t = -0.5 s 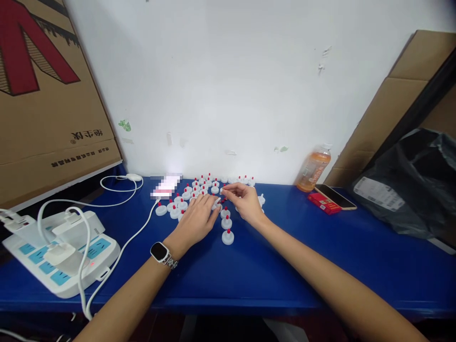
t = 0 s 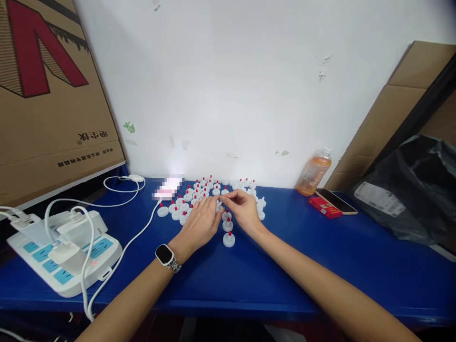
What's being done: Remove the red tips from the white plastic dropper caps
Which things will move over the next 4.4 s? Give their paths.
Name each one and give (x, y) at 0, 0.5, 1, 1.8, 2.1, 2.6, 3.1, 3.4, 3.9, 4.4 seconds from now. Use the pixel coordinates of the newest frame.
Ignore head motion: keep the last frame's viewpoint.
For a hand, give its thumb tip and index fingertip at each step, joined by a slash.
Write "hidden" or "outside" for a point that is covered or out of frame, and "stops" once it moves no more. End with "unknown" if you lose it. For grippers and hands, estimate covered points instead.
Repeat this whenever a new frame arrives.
white plastic dropper cap: hidden hidden (214, 201) (214, 201) (214, 201) (210, 198) (212, 199) (217, 203) (218, 205) (219, 210)
left hand: (222, 209)/(223, 199) (221, 206)/(218, 188) (218, 207)/(219, 204) (218, 205)/(218, 208) (216, 202)/(216, 197) (216, 202)/(218, 197) (217, 205)/(216, 190) (222, 210)/(221, 192) (224, 212)/(218, 186) (220, 207)/(223, 206)
right hand: (222, 197)/(224, 199) (220, 192)/(222, 195) (223, 182)/(221, 182) (228, 178)/(228, 176) (225, 176)/(224, 177) (224, 197)/(225, 198) (221, 192)/(221, 193) (221, 197)/(220, 200) (220, 198)/(223, 205) (231, 177)/(231, 177)

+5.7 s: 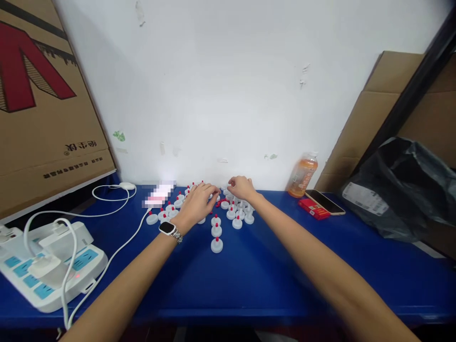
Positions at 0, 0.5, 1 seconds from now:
white plastic dropper cap: hidden (208, 199) (201, 208)
left hand: (218, 196)/(220, 198) (211, 205)/(212, 192) (203, 209)/(205, 207)
right hand: (229, 188)/(229, 186) (212, 192)/(213, 195) (211, 215)/(212, 216)

